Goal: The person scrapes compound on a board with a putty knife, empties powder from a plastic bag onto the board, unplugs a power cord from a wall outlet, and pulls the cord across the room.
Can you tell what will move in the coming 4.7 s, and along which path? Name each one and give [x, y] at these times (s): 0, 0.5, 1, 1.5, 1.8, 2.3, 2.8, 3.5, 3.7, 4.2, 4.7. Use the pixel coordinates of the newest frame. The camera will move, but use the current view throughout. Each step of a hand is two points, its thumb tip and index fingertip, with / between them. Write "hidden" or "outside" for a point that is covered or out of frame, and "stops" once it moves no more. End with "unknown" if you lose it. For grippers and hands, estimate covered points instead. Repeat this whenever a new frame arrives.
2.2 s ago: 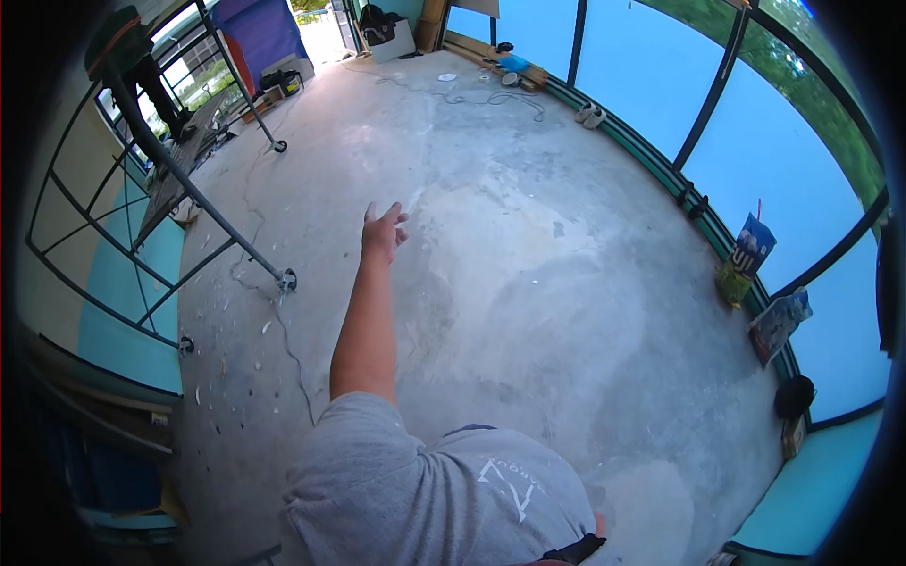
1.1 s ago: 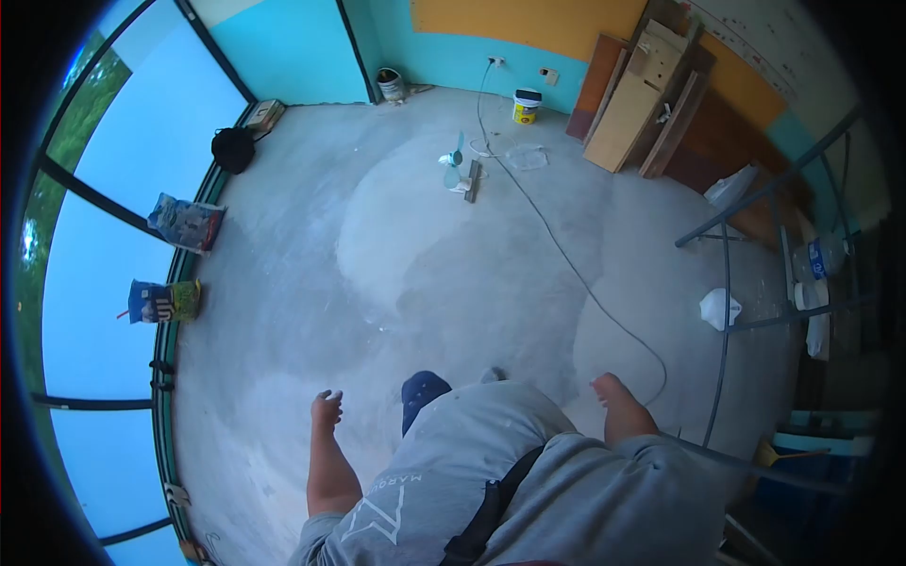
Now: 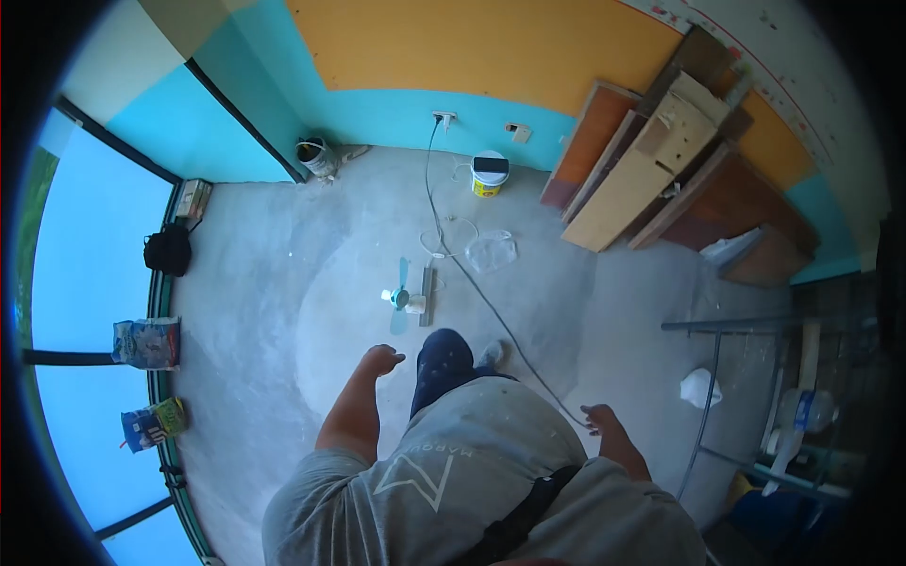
long dark power cord with black plug: [474, 286] [474, 286] [435, 116] [437, 164] [438, 162] [443, 155] [488, 221] [518, 295] [552, 280] [601, 306] [564, 207]
thin white fan cord with plug: [430, 248] [430, 248] [430, 248] [430, 248] [430, 248] [430, 248] [430, 248] [450, 243] [476, 240] [454, 179] [481, 185]
left hand: [402, 357]/[393, 355] [418, 216]/[416, 221] [434, 129]/[430, 134] [430, 145]/[429, 149] [422, 144]/[427, 146] [434, 132]/[440, 137] [490, 204]/[490, 208] [471, 256]/[471, 257] [475, 236]/[475, 240] [453, 169]/[456, 176] [480, 180]/[483, 184]
right hand: [580, 407]/[585, 413] [580, 280]/[584, 289] [612, 261]/[619, 270] [618, 263]/[624, 272] [608, 254]/[614, 264] [569, 286]/[572, 298] [504, 225]/[504, 225] [561, 284]/[553, 286] [606, 276]/[598, 278] [664, 300]/[654, 302] [602, 184]/[587, 189]

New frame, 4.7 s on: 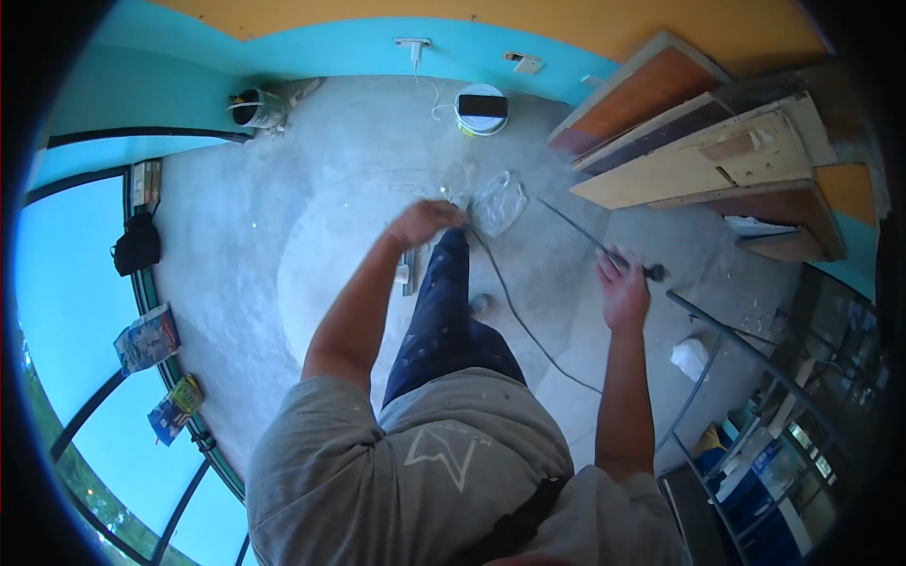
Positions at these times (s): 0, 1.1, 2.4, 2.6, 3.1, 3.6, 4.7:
long dark power cord with black plug: [580, 231] [558, 249] [571, 308] [543, 303] [546, 295] [562, 294] [603, 396]
thin white fan cord with plug: [460, 201] [526, 290] [400, 143] [409, 144] [414, 149] [414, 147] hidden
left hand: [456, 220]/[461, 219] [518, 260]/[533, 257] [382, 71]/[382, 80] [396, 58]/[396, 67] [402, 51]/[406, 59] [400, 50]/[404, 57] [493, 241]/[488, 232]
right hand: [644, 262]/[619, 253] [596, 228]/[578, 237] [633, 366]/[618, 377] [621, 368]/[608, 381] [630, 356]/[615, 368] [626, 338]/[614, 351] [590, 444]/[579, 441]

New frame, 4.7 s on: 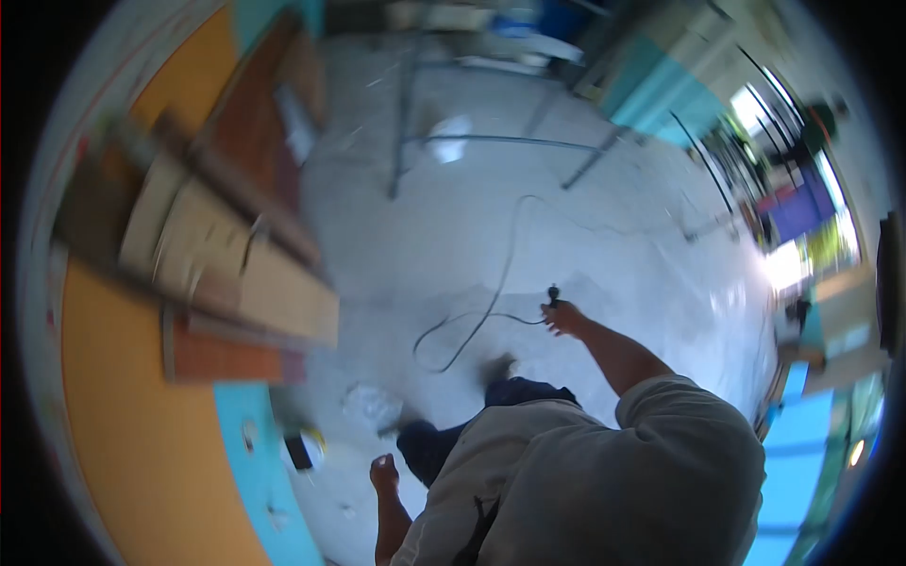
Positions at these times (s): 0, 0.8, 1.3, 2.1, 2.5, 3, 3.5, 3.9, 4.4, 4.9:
long dark power cord with black plug: [488, 314] [720, 283] [740, 326] [764, 342] [780, 345] [788, 348] [797, 354] [797, 355] [798, 348] [802, 347]
left hand: [392, 456]/[388, 457] [669, 299]/[662, 287] [722, 288]/[718, 284] [747, 315]/[743, 311] [772, 324]/[769, 321] [773, 330]/[770, 327] [785, 335]/[783, 332] [786, 338]/[784, 335] [786, 332]/[784, 329] [796, 329]/[795, 327]
right hand: [540, 306]/[542, 316] [770, 298]/[765, 293] [759, 367]/[755, 363] [782, 366]/[781, 366] [789, 375]/[787, 374] [802, 363]/[800, 362] [809, 375]/[809, 373] [809, 374]/[808, 372] [809, 360]/[808, 359] [808, 363]/[806, 362]

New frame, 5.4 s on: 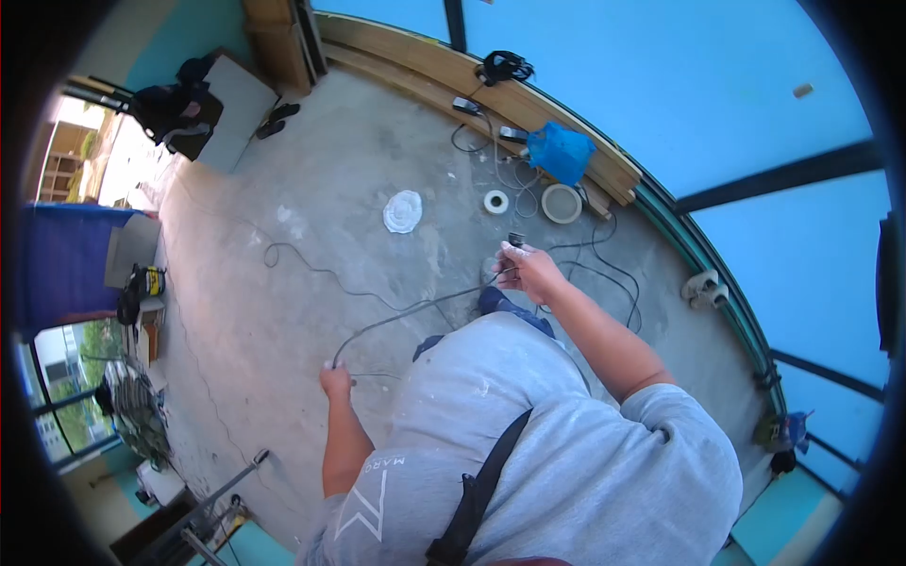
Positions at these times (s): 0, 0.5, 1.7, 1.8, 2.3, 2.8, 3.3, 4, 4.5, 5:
long dark power cord with black plug: [418, 307] [374, 279] [352, 318] [362, 330] [397, 376] [419, 455] [398, 504] [346, 482] [374, 509] [402, 536]
left hand: [345, 357]/[340, 366] [319, 327]/[314, 335] [353, 379]/[353, 389] [370, 386]/[371, 397] [436, 430]/[442, 439] [467, 482]/[473, 487] outside [520, 487]/[526, 482] [522, 489]/[528, 485] [575, 493]/[583, 482]
right hand: [508, 247]/[505, 259] [462, 193]/[458, 208] [361, 190]/[367, 207] [362, 190]/[369, 206] [326, 268]/[341, 280] [325, 397]/[344, 400] [333, 472]/[348, 473] [317, 497]/[319, 495] [359, 517]/[358, 513] outside/[362, 563]

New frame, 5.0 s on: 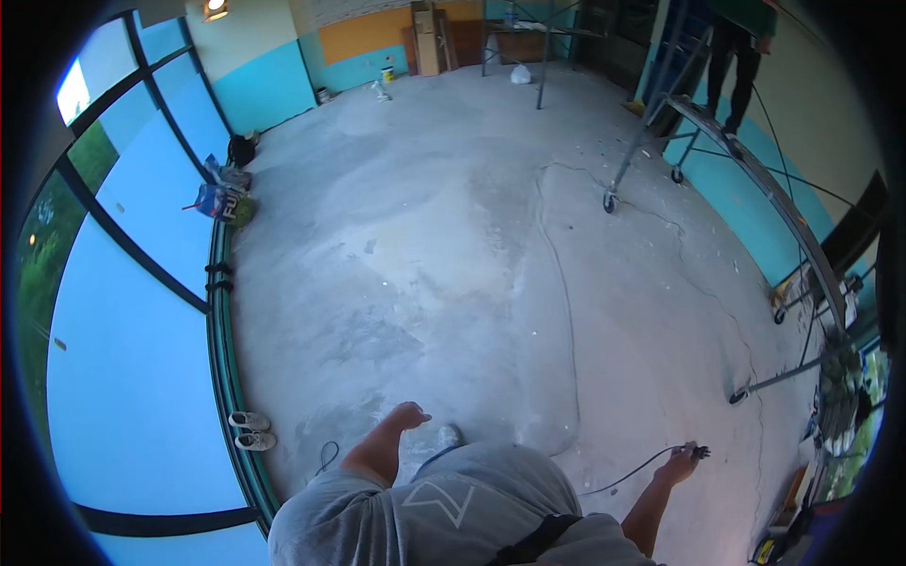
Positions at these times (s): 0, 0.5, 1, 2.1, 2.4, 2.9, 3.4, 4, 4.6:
long dark power cord with black plug: [630, 474] [578, 335] [485, 229] [426, 188] [382, 157] [365, 149] [346, 107] [338, 96] [322, 100]
left hand: [429, 417]/[418, 416] [356, 364]/[353, 373] [330, 318]/[327, 328] [292, 165]/[290, 173] [278, 149]/[276, 156] [280, 109]/[278, 114] [285, 104]/[282, 106] [301, 73]/[299, 74] [320, 65]/[319, 65]
right hand: [694, 443]/[693, 442] [608, 257]/[608, 259] [454, 151]/[456, 152] [388, 139]/[391, 142] [355, 109]/[358, 111] [345, 104]/[348, 107] [332, 82]/[333, 85] [320, 60]/[320, 64] [313, 85]/[310, 89]

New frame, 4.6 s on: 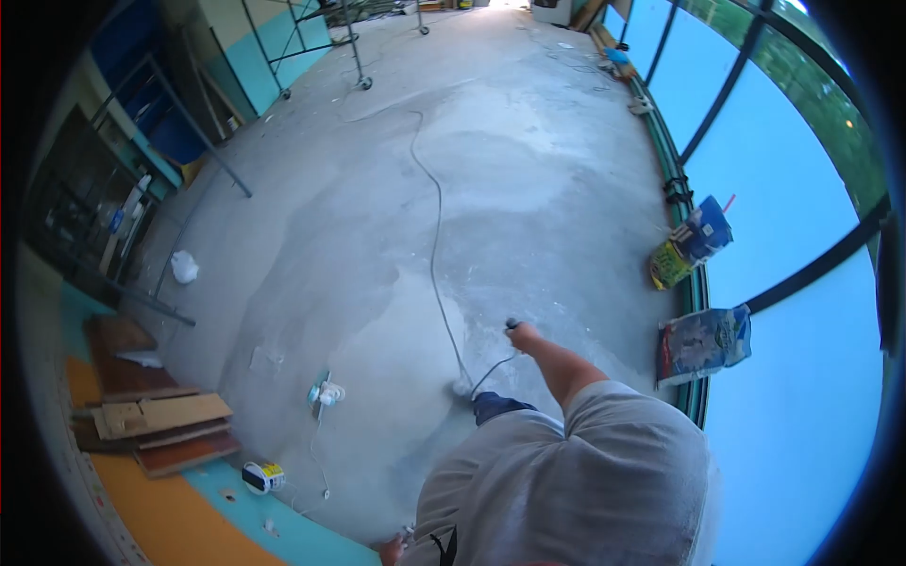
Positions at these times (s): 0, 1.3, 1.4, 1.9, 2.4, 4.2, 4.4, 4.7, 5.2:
long dark power cord with black plug: [474, 385] [593, 274] [425, 12] stops
left hand: [400, 525]/[402, 533] [437, 282]/[427, 292] [435, 248]/[425, 258] [468, 118]/[461, 124] [461, 101]/[455, 106] outside [490, 10]/[488, 12] [489, 4]/[487, 6] outside
right hand: [504, 333]/[514, 337] [656, 274]/[656, 279] [640, 269]/[640, 277] [594, 196]/[594, 206] [591, 112]/[594, 117] [548, 26]/[550, 29] [545, 20]/[549, 23] outside/[540, 3] [527, 6]/[528, 7]

